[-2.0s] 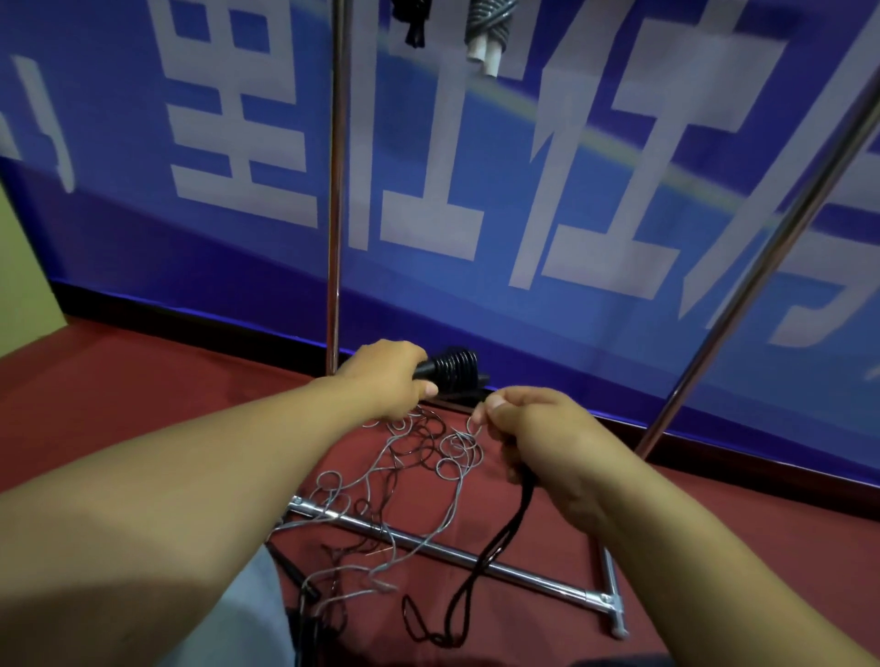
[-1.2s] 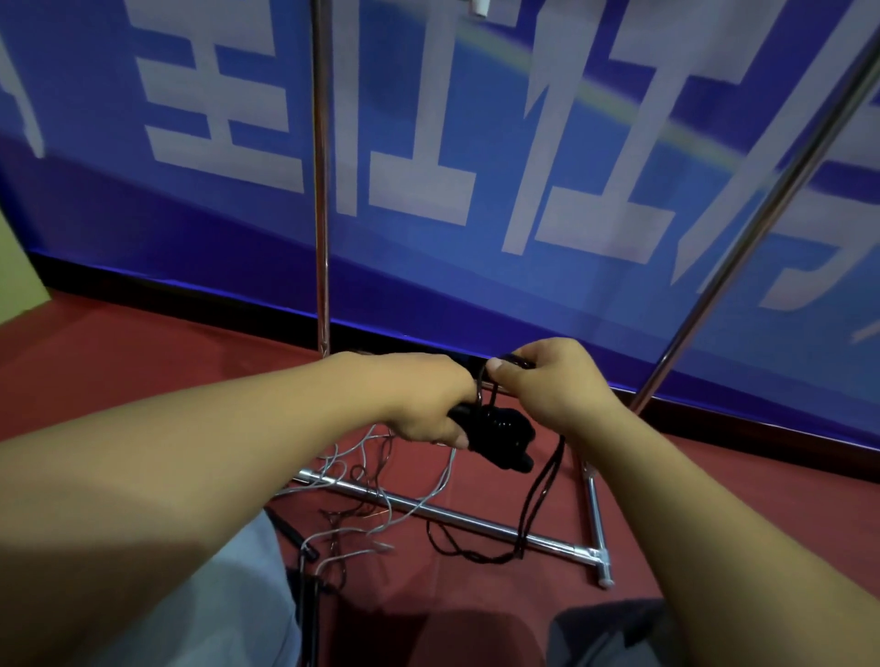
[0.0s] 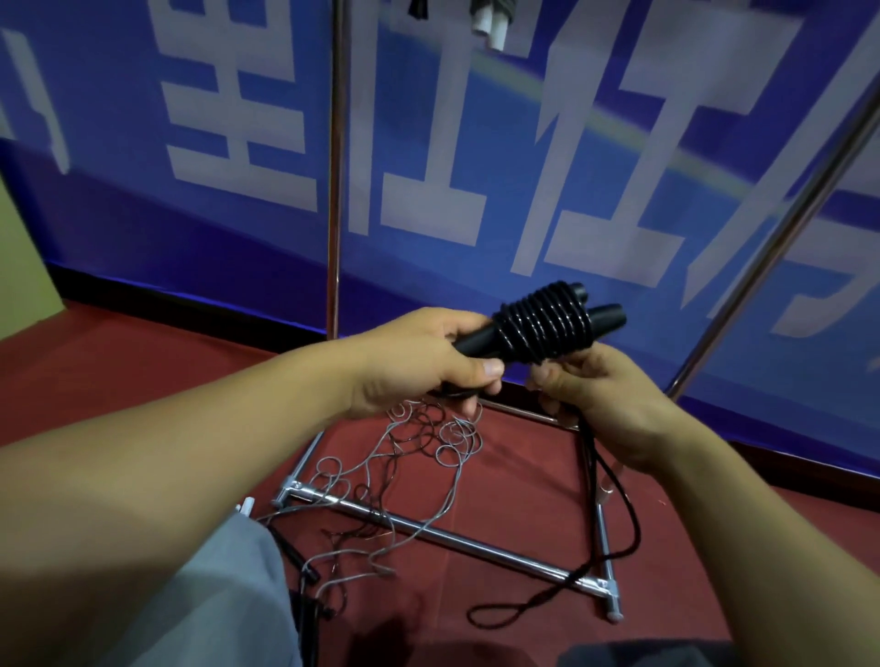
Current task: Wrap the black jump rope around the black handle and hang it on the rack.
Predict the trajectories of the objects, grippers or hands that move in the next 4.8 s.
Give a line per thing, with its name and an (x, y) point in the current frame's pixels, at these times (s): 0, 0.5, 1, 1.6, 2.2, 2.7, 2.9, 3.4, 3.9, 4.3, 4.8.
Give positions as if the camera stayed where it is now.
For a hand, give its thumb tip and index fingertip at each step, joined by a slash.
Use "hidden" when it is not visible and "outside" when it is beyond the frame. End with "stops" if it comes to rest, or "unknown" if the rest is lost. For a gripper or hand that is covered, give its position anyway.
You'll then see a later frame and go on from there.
black jump rope: (539, 326) (494, 291) (488, 314) (477, 318) (460, 311) (460, 313) (455, 311) (445, 309) (451, 328) (467, 374) (491, 441)
left hand: (493, 373)/(507, 365) (477, 331)/(487, 333) (470, 344)/(468, 355) (458, 342)/(453, 347) (442, 334)/(437, 347) (439, 335)/(442, 348) (436, 332)/(436, 342) (423, 330)/(412, 331) (426, 345)/(414, 346) (444, 386)/(434, 378) (460, 444)/(449, 434)
right hand: (531, 374)/(537, 373) (535, 359)/(523, 372) (532, 370)/(519, 381) (498, 370)/(507, 401) (510, 364)/(502, 386) (517, 366)/(512, 397) (506, 361)/(502, 398) (493, 382)/(486, 391) (493, 385)/(484, 412) (506, 369)/(499, 389) (499, 378)/(512, 408)

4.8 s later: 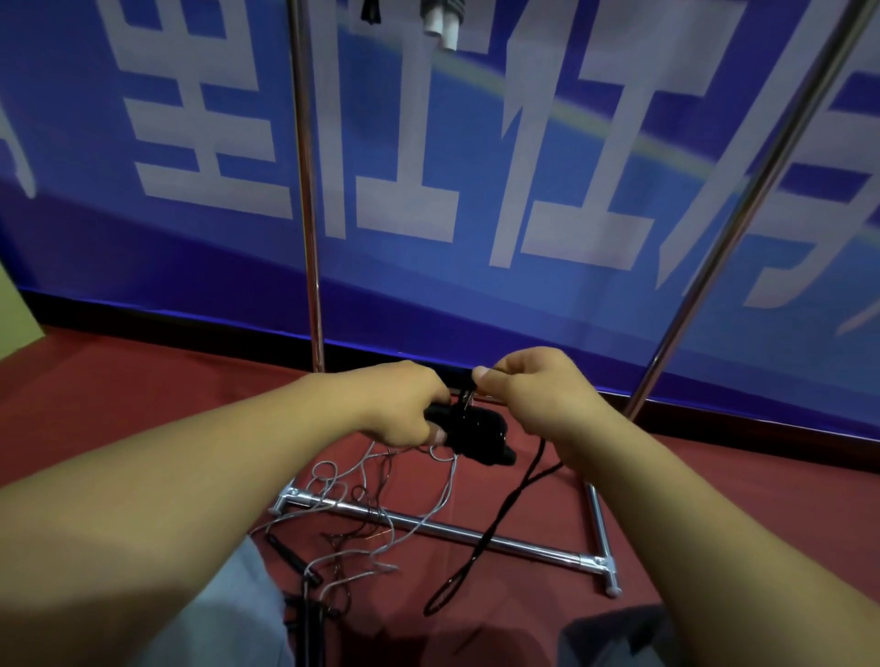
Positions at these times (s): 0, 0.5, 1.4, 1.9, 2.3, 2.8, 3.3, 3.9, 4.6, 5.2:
black jump rope: (473, 430) (490, 430) (531, 397) (482, 316) (456, 292) (456, 291) (444, 282) (452, 302) (436, 307) (466, 403)
left hand: (444, 435)/(433, 427) (455, 440)/(451, 432) (485, 414)/(477, 409) (457, 344)/(444, 356) (438, 315)/(426, 333) (437, 315)/(429, 332) (424, 304)/(412, 315) (427, 320)/(409, 320) (414, 320)/(398, 313) (435, 406)/(418, 404)
right hand: (476, 368)/(490, 397) (478, 367)/(495, 385) (497, 360)/(510, 361) (482, 353)/(489, 378) (490, 351)/(494, 373) (495, 368)/(496, 378) (467, 349)/(480, 381) (483, 375)/(482, 409) (462, 351)/(462, 403) (463, 361)/(474, 388)

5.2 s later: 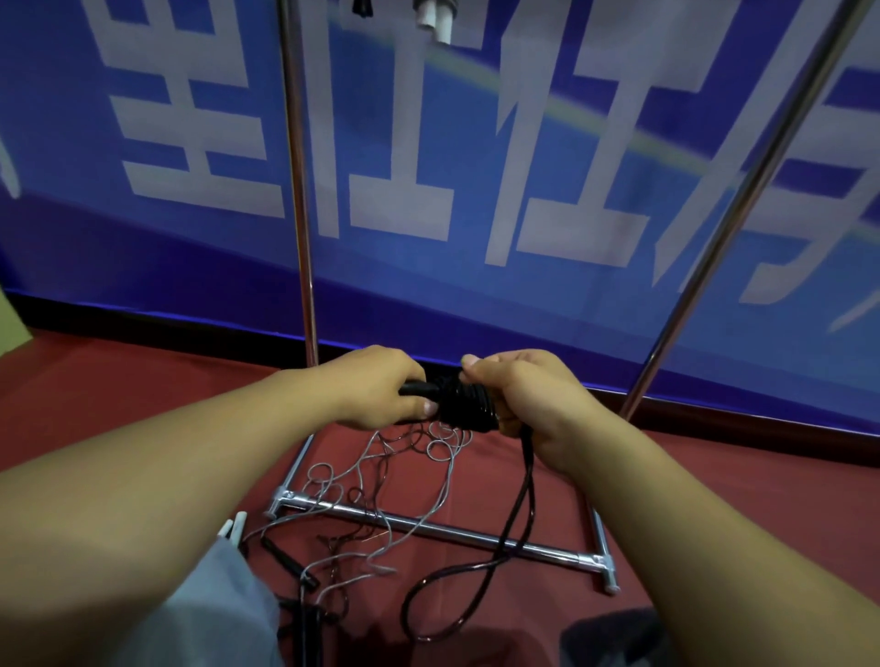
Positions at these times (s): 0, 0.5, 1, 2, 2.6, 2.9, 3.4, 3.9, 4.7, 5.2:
black jump rope: (463, 404) (473, 428) (478, 447) (533, 393) (475, 285) (450, 284) (445, 294) (420, 282) (423, 277) (436, 266)
left hand: (432, 407)/(414, 405) (439, 426)/(428, 426) (445, 446)/(432, 444) (471, 404)/(451, 415) (436, 313)/(436, 336) (419, 308)/(407, 335) (414, 308)/(398, 305) (392, 301)/(395, 325) (393, 294)/(396, 316) (401, 289)/(407, 315)
right hand: (460, 361)/(472, 389) (461, 368)/(474, 390) (456, 377)/(474, 400) (491, 399)/(499, 386) (470, 334)/(464, 372) (467, 357)/(467, 360) (463, 363)/(460, 360) (481, 372)/(487, 372) (451, 348)/(453, 371) (461, 380)/(476, 403)

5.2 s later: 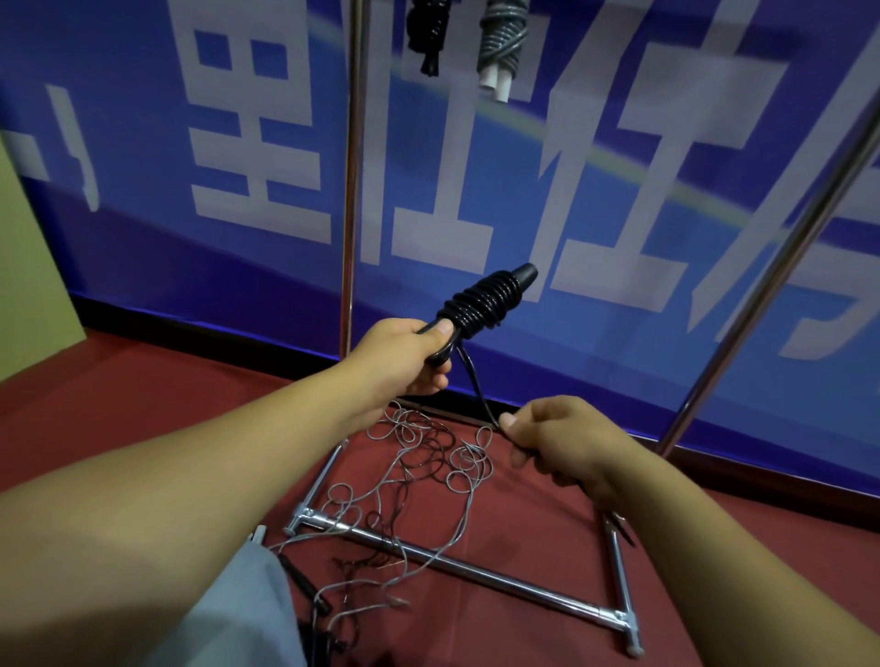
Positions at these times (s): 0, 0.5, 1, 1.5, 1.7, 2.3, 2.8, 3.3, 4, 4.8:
black jump rope: (481, 304) (468, 329) (473, 349) (464, 370) (473, 399) (511, 462) (520, 478) (530, 495) (579, 458) (523, 315)
left hand: (446, 323)/(450, 348) (434, 341)/(427, 356) (440, 356)/(420, 370) (437, 371)/(416, 377) (454, 395)/(428, 395) (488, 450)/(471, 446) (496, 459)/(481, 459) (497, 466)/(488, 465) (519, 433)/(522, 441) (472, 319)/(479, 340)
right hand: (497, 415)/(511, 440) (490, 392)/(488, 421) (510, 382)/(503, 411) (491, 403)/(480, 435) (503, 405)/(492, 422) (525, 410)/(518, 415) (527, 422)/(519, 418) (524, 408)/(535, 432) (517, 401)/(519, 417) (488, 378)/(503, 404)

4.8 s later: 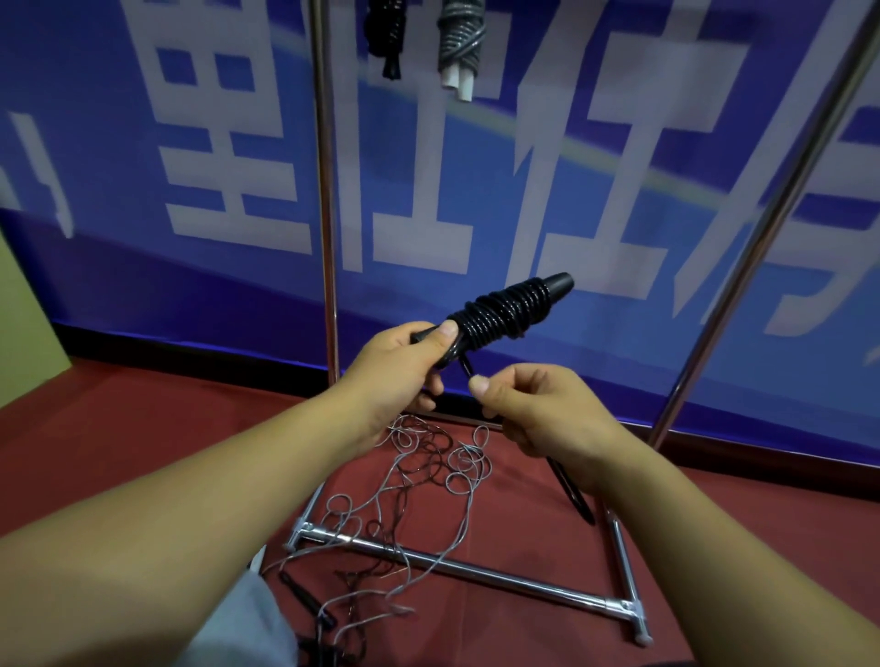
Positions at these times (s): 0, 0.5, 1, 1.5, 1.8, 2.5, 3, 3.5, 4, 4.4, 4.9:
black jump rope: (500, 314) (500, 318) (481, 315) (489, 318) (480, 318) (490, 365) (492, 380) (521, 438) (554, 492) (525, 472) (511, 423)
left hand: (450, 321)/(460, 342) (453, 326)/(461, 346) (438, 319)/(443, 349) (443, 324)/(452, 346) (439, 323)/(447, 347) (457, 358)/(440, 370) (468, 367)/(450, 368) (498, 420)/(486, 423) (520, 454)/(505, 460) (496, 434)/(485, 437) (489, 346)/(492, 361)
right hand: (470, 379)/(487, 405) (491, 390)/(476, 406) (478, 389)/(497, 398) (493, 386)/(500, 417) (455, 413)/(481, 430) (465, 412)/(455, 432) (502, 430)/(493, 448) (530, 391)/(527, 409) (512, 394)/(521, 419) (504, 373)/(514, 416) (516, 326)/(499, 375)

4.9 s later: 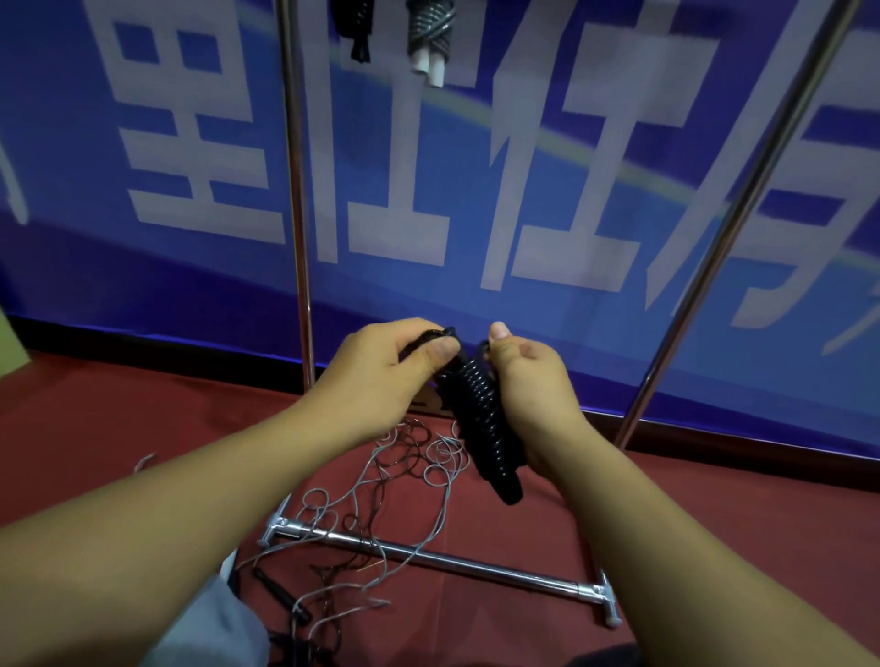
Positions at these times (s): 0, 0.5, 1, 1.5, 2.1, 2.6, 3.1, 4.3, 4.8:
black jump rope: (478, 413) (467, 372) (440, 349) (408, 345) (417, 376) (447, 361) (464, 368) (442, 391) (449, 387)
left hand: (456, 335)/(460, 351) (465, 310)/(495, 335) (447, 273)/(472, 317) (419, 279)/(436, 327) (445, 312)/(446, 364) (466, 296)/(483, 359) (501, 389)/(488, 358) (483, 382)/(465, 359) (485, 364)/(459, 323)
right hand: (485, 316)/(468, 365) (520, 311)/(489, 348) (485, 296)/(455, 322) (458, 348)/(452, 346) (515, 307)/(506, 337) (506, 341)/(511, 358) (515, 334)/(518, 360) (488, 328)/(489, 362) (495, 315)/(493, 344)

